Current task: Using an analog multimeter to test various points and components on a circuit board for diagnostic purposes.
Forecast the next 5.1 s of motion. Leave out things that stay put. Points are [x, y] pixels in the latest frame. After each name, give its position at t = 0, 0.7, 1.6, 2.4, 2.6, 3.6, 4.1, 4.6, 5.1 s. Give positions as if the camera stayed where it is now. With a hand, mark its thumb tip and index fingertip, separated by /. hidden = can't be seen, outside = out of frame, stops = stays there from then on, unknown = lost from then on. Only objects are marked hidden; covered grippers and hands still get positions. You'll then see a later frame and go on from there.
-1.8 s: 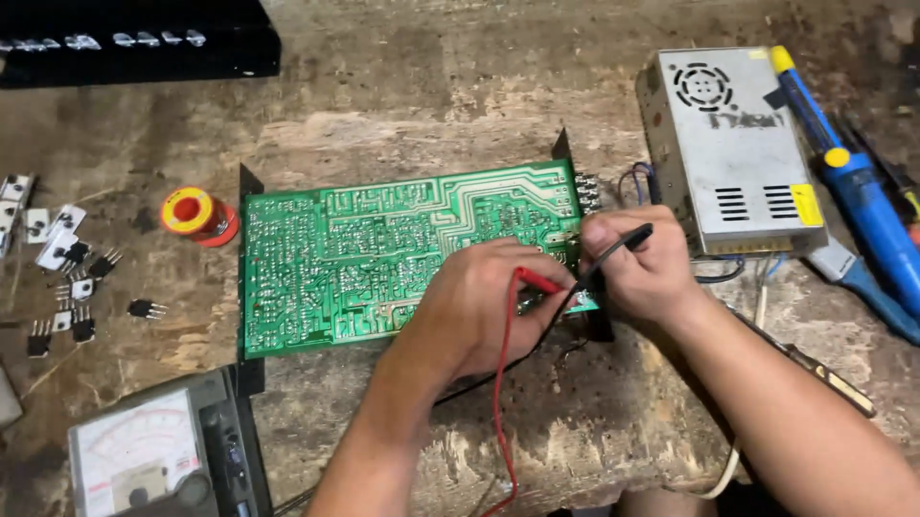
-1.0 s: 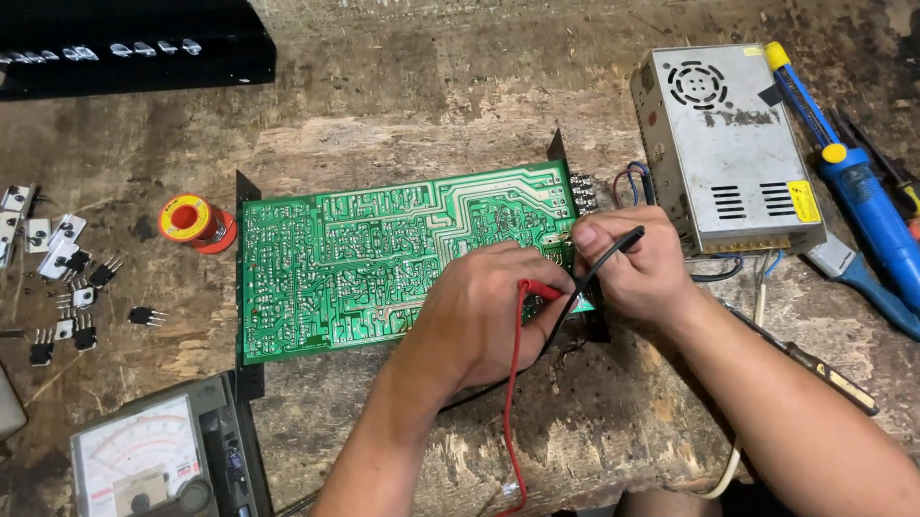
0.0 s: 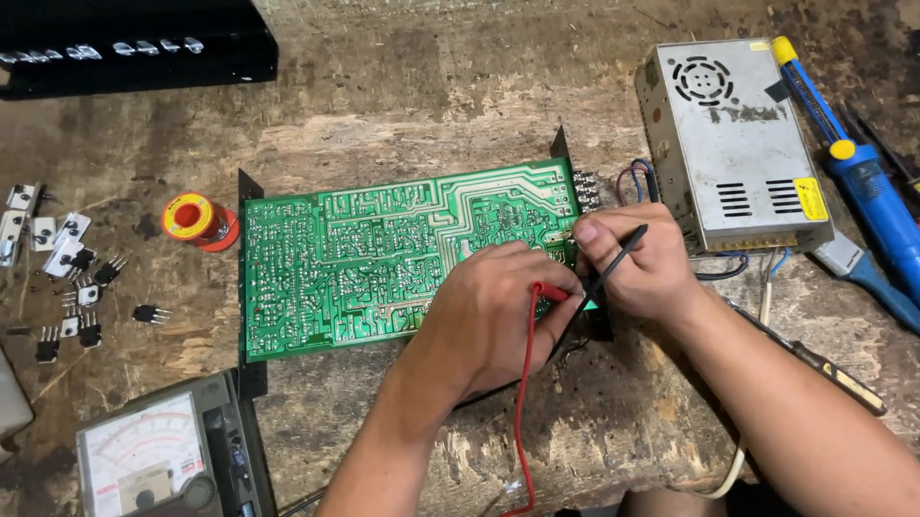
red multimeter probe: [552, 293] [561, 287] [558, 303] [588, 283] [561, 298] [432, 347] outside outside outside
black multimeter probe: [631, 238] [622, 273] [633, 243] [633, 238] [633, 237] [632, 265] [651, 259] [631, 235] [623, 231]
left hand: [577, 299]/[579, 296] [572, 308]/[563, 305] [577, 305]/[570, 309] [584, 311]/[587, 287] [567, 318]/[561, 314] [480, 321]/[488, 297] outside/[412, 499] outside/[415, 496] outside/[412, 508]
right hand: [578, 225]/[590, 266] [607, 205]/[613, 261] [582, 229]/[603, 272] [638, 198]/[640, 227] [586, 223]/[607, 269] [618, 235]/[607, 265] [622, 236]/[607, 244] [610, 221]/[586, 229] [601, 214]/[570, 226]

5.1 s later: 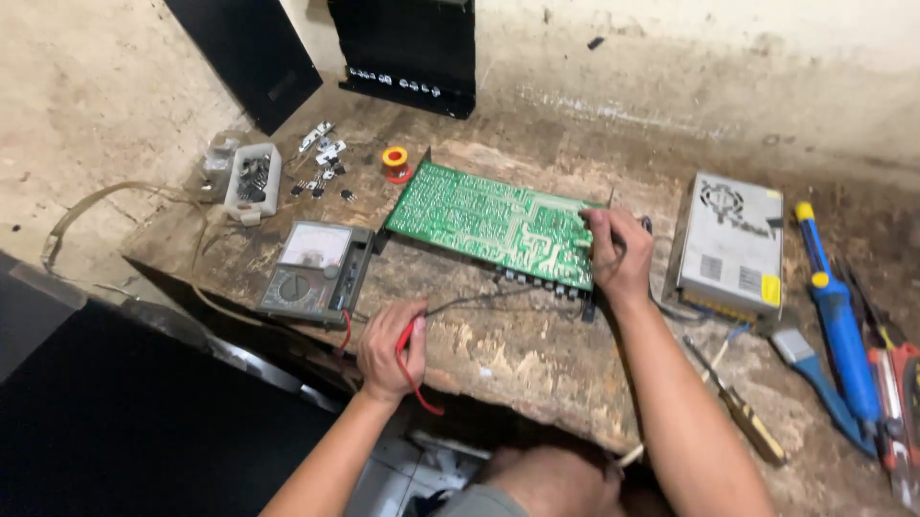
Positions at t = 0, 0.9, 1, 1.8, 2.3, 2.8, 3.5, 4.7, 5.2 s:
red multimeter probe: [407, 333] [398, 317] [398, 310] [463, 178] [460, 175] [471, 179] [476, 183] [488, 190] [467, 178]
black multimeter probe: [607, 230] [582, 218] [582, 217] [553, 212] [538, 209] [526, 198] [525, 205] [529, 215] [524, 207]
left hand: [421, 319]/[429, 308] [405, 309]/[411, 293] [404, 304]/[410, 286] [478, 179]/[479, 185] [478, 175]/[480, 178] [482, 183]/[480, 186] [486, 188]/[484, 192] [486, 194]/[489, 203] [479, 183]/[479, 186]
right hand: [595, 211]/[579, 219] [579, 207]/[571, 209] [577, 208]/[572, 208] [542, 211]/[541, 205] [534, 211]/[528, 204] [517, 195]/[513, 193] [513, 200]/[510, 202] [516, 220]/[515, 217] [515, 203]/[508, 204]

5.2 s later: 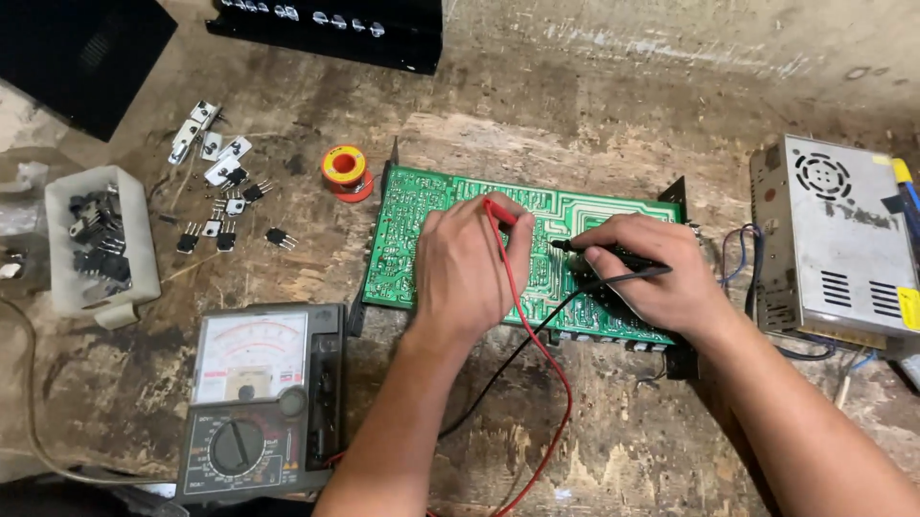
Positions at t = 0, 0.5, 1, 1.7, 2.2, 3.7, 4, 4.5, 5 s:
green circuit board: [535, 258] [535, 258] [535, 258] [535, 258] [535, 258] [635, 225] [633, 220] [625, 255] [629, 214]
red multimeter probe: [502, 213] [501, 212] [494, 210] [496, 209] [479, 199] [281, 391] [288, 394] [245, 387] [265, 390]
black multimeter probe: [604, 254] [601, 250] [604, 258] [606, 255] [651, 235] outside outside outside [919, 228]
left hand: [526, 222]/[522, 224] [521, 223]/[519, 228] [514, 216]/[513, 224] [518, 213]/[515, 220] [508, 199]/[504, 202] [303, 380]/[312, 367] [310, 380]/[318, 370] [275, 374]/[284, 366] [291, 374]/[296, 371]
right hand: [587, 248]/[574, 247] [584, 245]/[571, 244] [583, 253]/[571, 255] [585, 247]/[575, 249] [634, 271]/[620, 247] [881, 220]/[882, 238] [892, 227]/[879, 227] outside/[903, 287] [916, 263]/[887, 247]

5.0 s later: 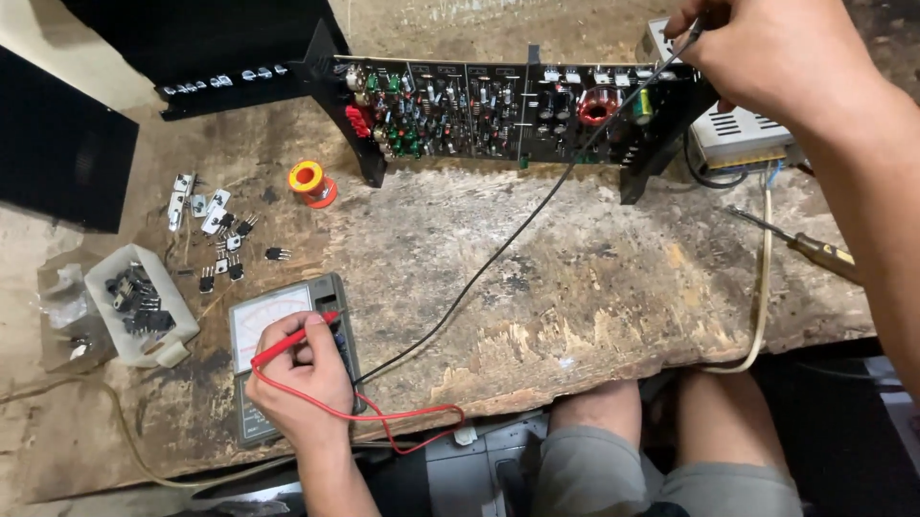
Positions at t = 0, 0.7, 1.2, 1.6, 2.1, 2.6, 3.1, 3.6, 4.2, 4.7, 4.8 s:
green circuit board: [510, 112] [503, 118] [524, 201] [519, 224] stops
red multimeter probe: [292, 340] [287, 341] [277, 347] [258, 353] [494, 132] [522, 164] [528, 170] [528, 169] [538, 173] [537, 169] [545, 171]
black multimeter probe: [694, 32] [705, 45] [754, 189] [724, 237] [624, 139] [608, 162] [616, 172] [616, 175] [624, 167] stops
left hand: [307, 323]/[311, 322] [303, 324]/[310, 324] [296, 334]/[303, 331] [279, 328]/[284, 325] [520, 128]/[520, 117] [545, 161]/[545, 162] [550, 166]/[551, 166] [548, 168]/[551, 168] [558, 170]/[560, 175] [556, 162]/[560, 157] [561, 164]/[566, 155]
right hand: [706, 58]/[682, 54] [699, 51]/[677, 38] [723, 196]/[715, 178] [697, 254]/[697, 231] [606, 144]/[593, 141] [599, 165]/[587, 162] [592, 171]/[588, 179] [591, 176]/[593, 191] [593, 163]/[583, 166] [600, 162]/[604, 169] [601, 163]/[604, 169]

